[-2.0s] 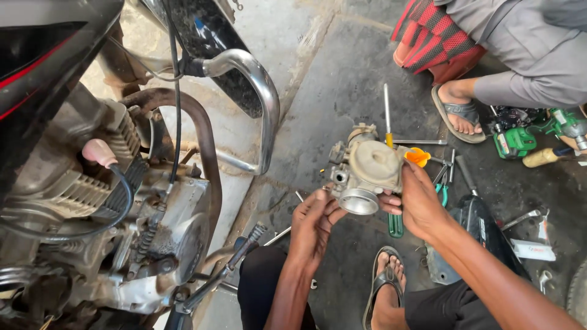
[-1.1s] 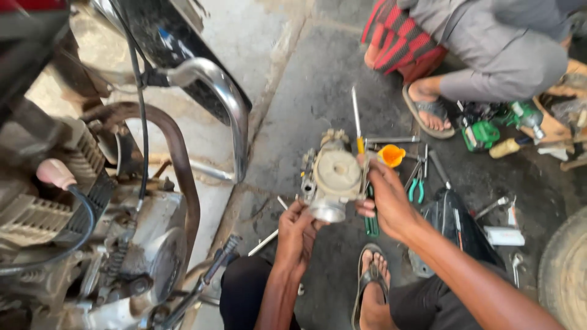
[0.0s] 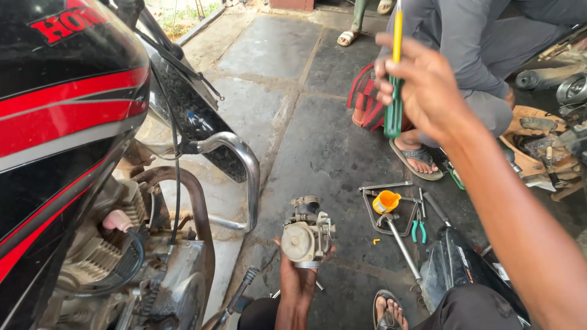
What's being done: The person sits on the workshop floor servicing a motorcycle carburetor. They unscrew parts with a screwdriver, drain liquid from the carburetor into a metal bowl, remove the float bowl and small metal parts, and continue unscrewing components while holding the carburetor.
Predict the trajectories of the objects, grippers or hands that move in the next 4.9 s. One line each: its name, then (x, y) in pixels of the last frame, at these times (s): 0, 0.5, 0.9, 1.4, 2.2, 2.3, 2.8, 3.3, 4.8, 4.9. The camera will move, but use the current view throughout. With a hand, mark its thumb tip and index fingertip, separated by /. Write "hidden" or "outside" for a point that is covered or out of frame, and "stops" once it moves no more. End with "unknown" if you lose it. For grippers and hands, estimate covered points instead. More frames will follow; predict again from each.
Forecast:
grey metal carburetor: (305, 235) (297, 223) (308, 206) (320, 201) (359, 211) (362, 208) (379, 196) (385, 188) (439, 181) (448, 180)
green and yellow screwdriver: (396, 55) (366, 177) (366, 216) (403, 213) (387, 218) (388, 209) (412, 185) (417, 179) (474, 170) (483, 168)
left hand: (275, 239)/(302, 222) (271, 227)/(295, 211) (277, 206)/(299, 195) (291, 202)/(314, 191) (332, 205)/(334, 192) (324, 202)/(334, 190) (338, 216)/(331, 213) (320, 206)/(315, 200) (363, 274)/(358, 271) (363, 278)/(357, 275)
right hand: (389, 62)/(378, 38) (365, 202)/(352, 164) (363, 241)/(353, 222) (381, 231)/(375, 228) (388, 213)/(374, 220) (389, 212)/(377, 216) (410, 200)/(393, 202) (416, 188)/(401, 197) (471, 184)/(452, 186) (481, 183)/(460, 184)

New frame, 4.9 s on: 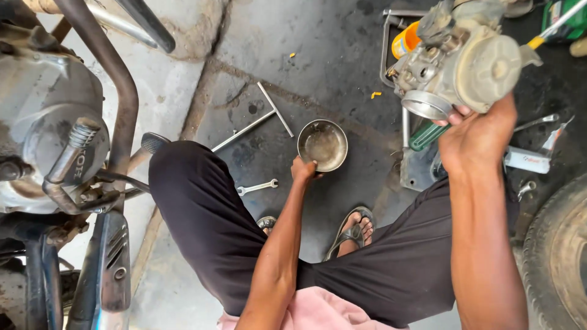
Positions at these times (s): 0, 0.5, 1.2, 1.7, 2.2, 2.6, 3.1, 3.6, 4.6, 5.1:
grey metal carburetor: (461, 62) (482, 79) (419, 83) (351, 80) (342, 110) (334, 109) (352, 112) (360, 110) (365, 108) (365, 101)
green and yellow screwdriver: (523, 53) (550, 65) (486, 79) (381, 90) (364, 115) (354, 113) (372, 120) (382, 117) (388, 112) (388, 104)
round steel bowl: (323, 146) (331, 147) (330, 151) (330, 151) (330, 151) (330, 151) (330, 151) (325, 141) (334, 138) (326, 138)
left hand: (315, 161)/(311, 157) (321, 165)/(304, 136) (309, 163)/(328, 130) (312, 165)/(324, 131) (309, 160)/(320, 128) (306, 148)/(306, 119) (300, 140)/(301, 120) (299, 144)/(294, 137) (318, 123)/(309, 103) (308, 139)/(300, 136)
right hand: (504, 77)/(474, 73) (527, 92)/(499, 90) (462, 102)/(447, 98) (376, 89)/(366, 94) (361, 113)/(351, 124) (353, 112)/(343, 122) (370, 113)/(361, 122) (375, 119)/(370, 123) (382, 108)/(377, 117) (382, 102)/(376, 107)

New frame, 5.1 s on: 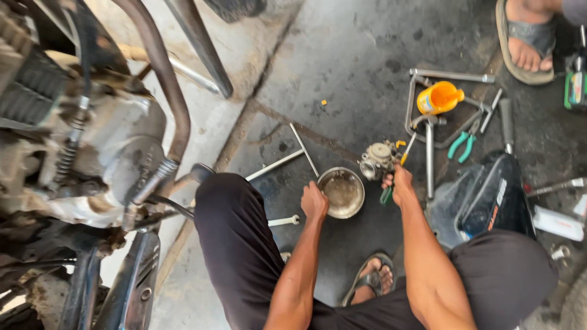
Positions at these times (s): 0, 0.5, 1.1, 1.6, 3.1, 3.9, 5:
grey metal carburetor: (379, 159) (371, 172) (379, 148) (371, 137) (366, 182) (368, 185) (377, 214)
green and yellow screwdriver: (401, 165) (392, 176) (411, 153) (451, 151) (404, 253) (411, 260) (427, 284)
round steel bowl: (340, 192) (336, 206) stops
left hand: (323, 190)/(315, 186) (315, 201)/(309, 194) (382, 169)/(354, 121) (376, 158)/(362, 99) (352, 177)/(353, 172) (357, 182)/(352, 176) (372, 214)/(356, 211)
right hand: (395, 162)/(390, 166) (386, 170)/(381, 178) (403, 149)/(394, 159) (437, 158)/(417, 159) (428, 294)/(422, 267) (442, 290)/(423, 271) (453, 315)/(442, 293)

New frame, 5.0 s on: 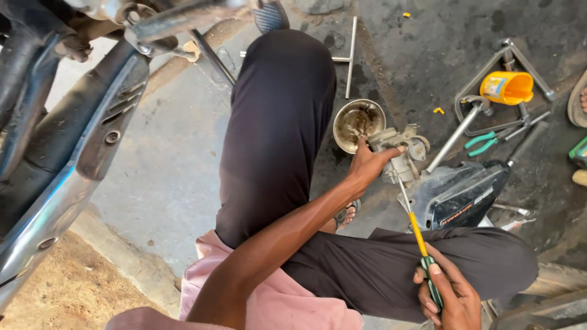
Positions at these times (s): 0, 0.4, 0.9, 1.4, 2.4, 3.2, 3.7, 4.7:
grey metal carburetor: (398, 152) (406, 152) (412, 154) (415, 147) (415, 133) (420, 127) (416, 126) (423, 126)
green and yellow screwdriver: (418, 236) (421, 236) (473, 255) (475, 251) (463, 245) (457, 244) (454, 243) (448, 239)
left hand: (400, 151)/(369, 137) (410, 152)/(384, 134) (417, 155)/(398, 137) (422, 152)/(397, 133) (422, 141)/(398, 131) (426, 140)/(403, 128) (418, 135)/(408, 133) (426, 138)/(410, 128)
right hand: (434, 270)/(426, 247) (449, 279)/(439, 255) (499, 300)/(490, 278) (503, 300)/(492, 273) (493, 291)/(482, 262) (487, 287)/(478, 261) (484, 285)/(475, 260) (478, 282)/(468, 255)

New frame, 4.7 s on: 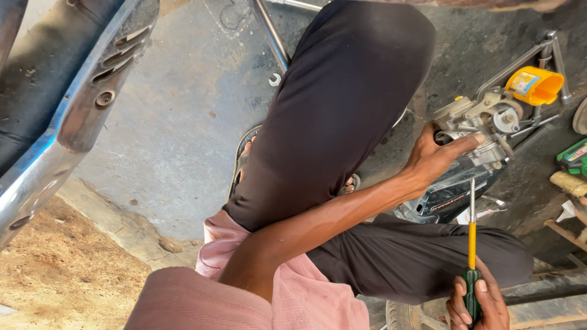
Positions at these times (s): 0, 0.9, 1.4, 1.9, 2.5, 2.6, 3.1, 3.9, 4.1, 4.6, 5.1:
grey metal carburetor: (477, 126) (420, 118) (394, 61) (388, 64) (386, 51) stops
green and yellow screwdriver: (472, 248) outside (492, 140) (522, 137) stops
round steel bowl: (400, 119) (400, 119) (400, 119) (410, 107) (452, 88) (468, 82) (552, 98) (544, 142) (583, 143) (543, 117) outside
left hand: (480, 141)/(451, 123) (404, 139)/(409, 105) (379, 87)/(380, 55) (374, 89)/(374, 52) (394, 93)/(368, 64) (422, 83)/(397, 46) (528, 73)/(506, 35) (498, 79)/(492, 80) (526, 78)/(518, 78) (512, 49)/(500, 54) (566, 116)/(547, 96)
right hand: (482, 285)/(474, 258) (533, 226)/(531, 206) (419, 132)/(433, 129) (417, 112)/(421, 119) (438, 105)/(434, 110) (449, 103)/(443, 109) (479, 125)/(475, 125) (502, 165)/(496, 161) (525, 161)/(521, 160) (482, 144)/(474, 138) (538, 121)/(565, 126)

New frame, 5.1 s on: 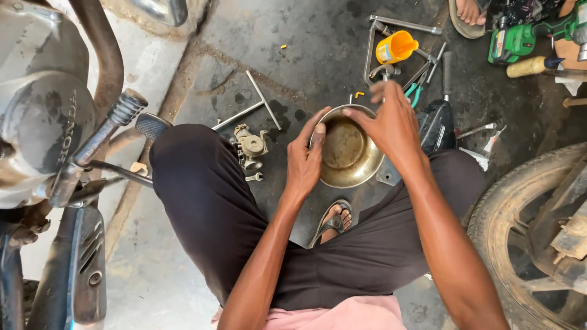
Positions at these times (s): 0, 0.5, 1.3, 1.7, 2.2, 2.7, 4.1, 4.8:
round steel bowl: (348, 147) (338, 143) (339, 145) (337, 136) (332, 139) (333, 138) (332, 143) (332, 142)
left hand: (318, 124)/(322, 107) (311, 122)/(318, 107) (312, 122)/(319, 107) (305, 120)/(311, 104) (305, 121)/(312, 104) (303, 121)/(307, 102) stops
right hand: (349, 112)/(375, 95) (334, 108)/(362, 67) (328, 133)/(357, 65) (335, 148)/(390, 73) (334, 125)/(407, 59) (333, 137)/(395, 74) (342, 160)/(373, 74) (352, 154)/(366, 67)

